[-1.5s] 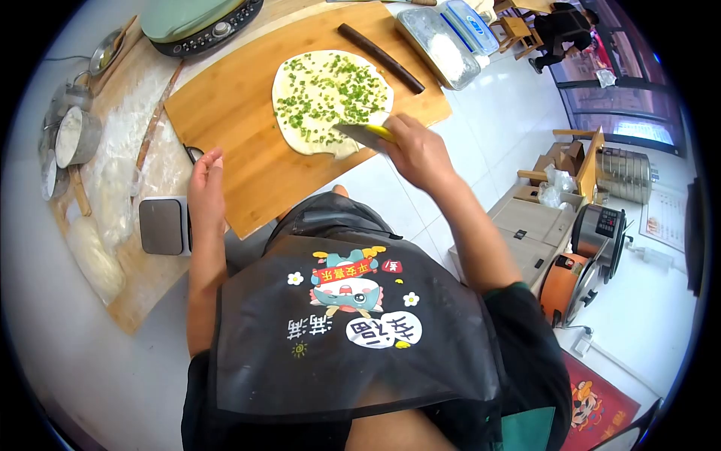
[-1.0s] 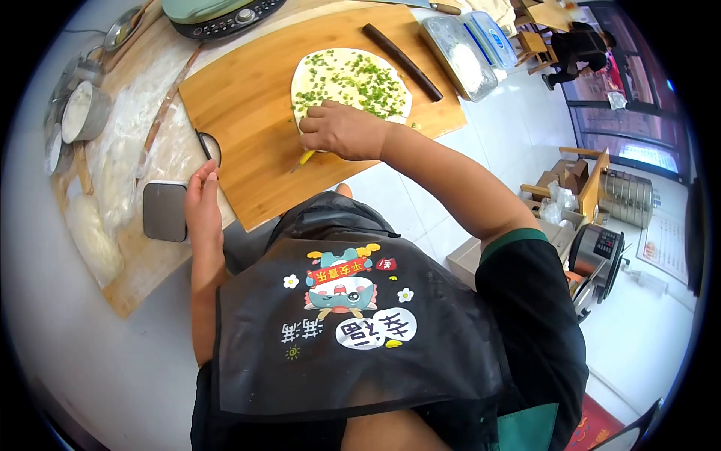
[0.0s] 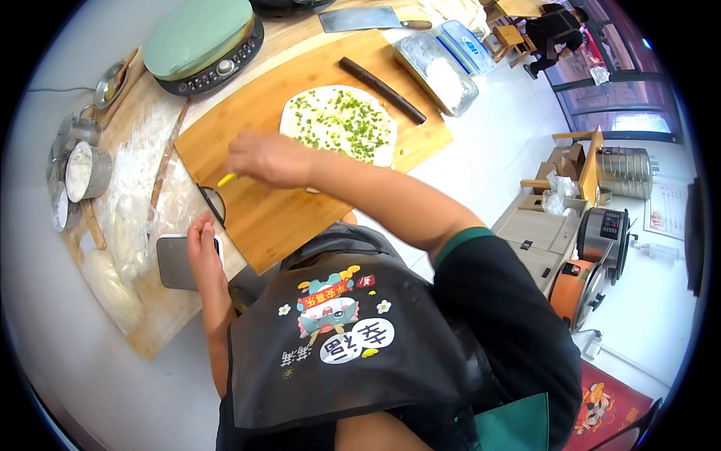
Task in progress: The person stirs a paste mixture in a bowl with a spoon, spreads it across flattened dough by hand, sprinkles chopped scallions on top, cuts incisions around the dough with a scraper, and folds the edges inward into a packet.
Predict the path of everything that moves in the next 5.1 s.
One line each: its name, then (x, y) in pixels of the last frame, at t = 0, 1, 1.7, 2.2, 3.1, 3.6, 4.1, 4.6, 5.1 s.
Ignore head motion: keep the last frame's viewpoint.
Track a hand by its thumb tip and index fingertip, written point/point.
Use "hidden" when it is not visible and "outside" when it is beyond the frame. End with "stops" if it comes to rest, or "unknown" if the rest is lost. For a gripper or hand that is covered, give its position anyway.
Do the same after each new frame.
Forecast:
dough scraper with yellow handle: (226, 179) (399, 93) (400, 108) (389, 110) (201, 194) stops
left hand: (207, 226)/(207, 213) (270, 188)/(268, 179) (279, 182)/(276, 174) (289, 181)/(285, 173) (260, 191)/(253, 188) (322, 140)/(314, 143) (317, 152)/(317, 138) (326, 175)/(333, 162) (316, 139)/(312, 140)
right hand: (253, 167)/(242, 165) (411, 94)/(408, 85) (417, 105)/(411, 94) (409, 107)/(400, 101) (308, 154)/(304, 144) (412, 135)/(409, 132) (368, 187)/(364, 180) (363, 185)/(359, 177) (359, 146)/(359, 146)

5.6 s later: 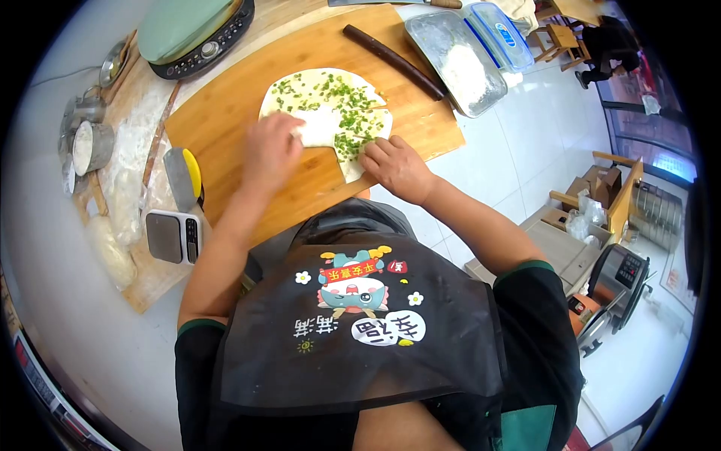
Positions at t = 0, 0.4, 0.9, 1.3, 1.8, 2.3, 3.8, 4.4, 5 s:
dough with chopped scallions: (327, 117) (321, 107) (317, 109) (316, 109) (313, 108) (323, 105) (315, 109) (315, 125) (318, 121)
left hand: (300, 138)/(301, 121) (354, 170)/(350, 161) (353, 168)/(348, 158) (349, 170)/(345, 162) (299, 124)/(301, 123) (320, 147)/(321, 121) (287, 88)/(279, 81) (289, 154)/(291, 142) (301, 142)/(307, 111)
right hand: (376, 169)/(370, 161) (372, 162)/(368, 151) (365, 152)/(363, 142) (362, 144)/(365, 138) (326, 101)/(333, 105) (377, 122)/(394, 122) (332, 79)/(340, 69) (340, 142)/(333, 130) (338, 132)/(324, 109)

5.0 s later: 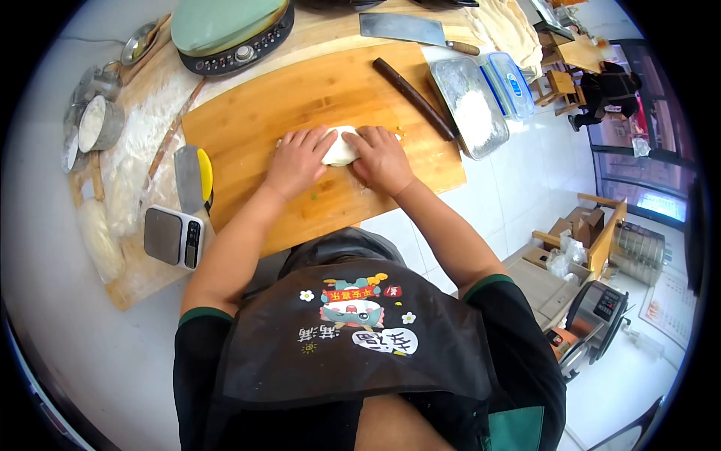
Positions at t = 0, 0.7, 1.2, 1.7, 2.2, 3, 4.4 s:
dough with chopped scallions: (339, 145) (335, 136) (370, 135) (340, 131) stops
bunch of loose scallion bits: (374, 180) (374, 180) (374, 180) (374, 180) (374, 180) (367, 182) (291, 119)
left hand: (322, 163)/(334, 135) (304, 144)/(302, 146) (368, 124)/(359, 134) (320, 111)/(328, 108) (310, 218)/(288, 181) (323, 222)/(325, 211) (292, 95)/(308, 103)
right hand: (358, 160)/(350, 135) (372, 139)/(374, 132) (385, 136)/(386, 134) (351, 112)/(352, 121) (402, 192)/(425, 159) (374, 195)/(375, 165) (355, 135)/(361, 115)

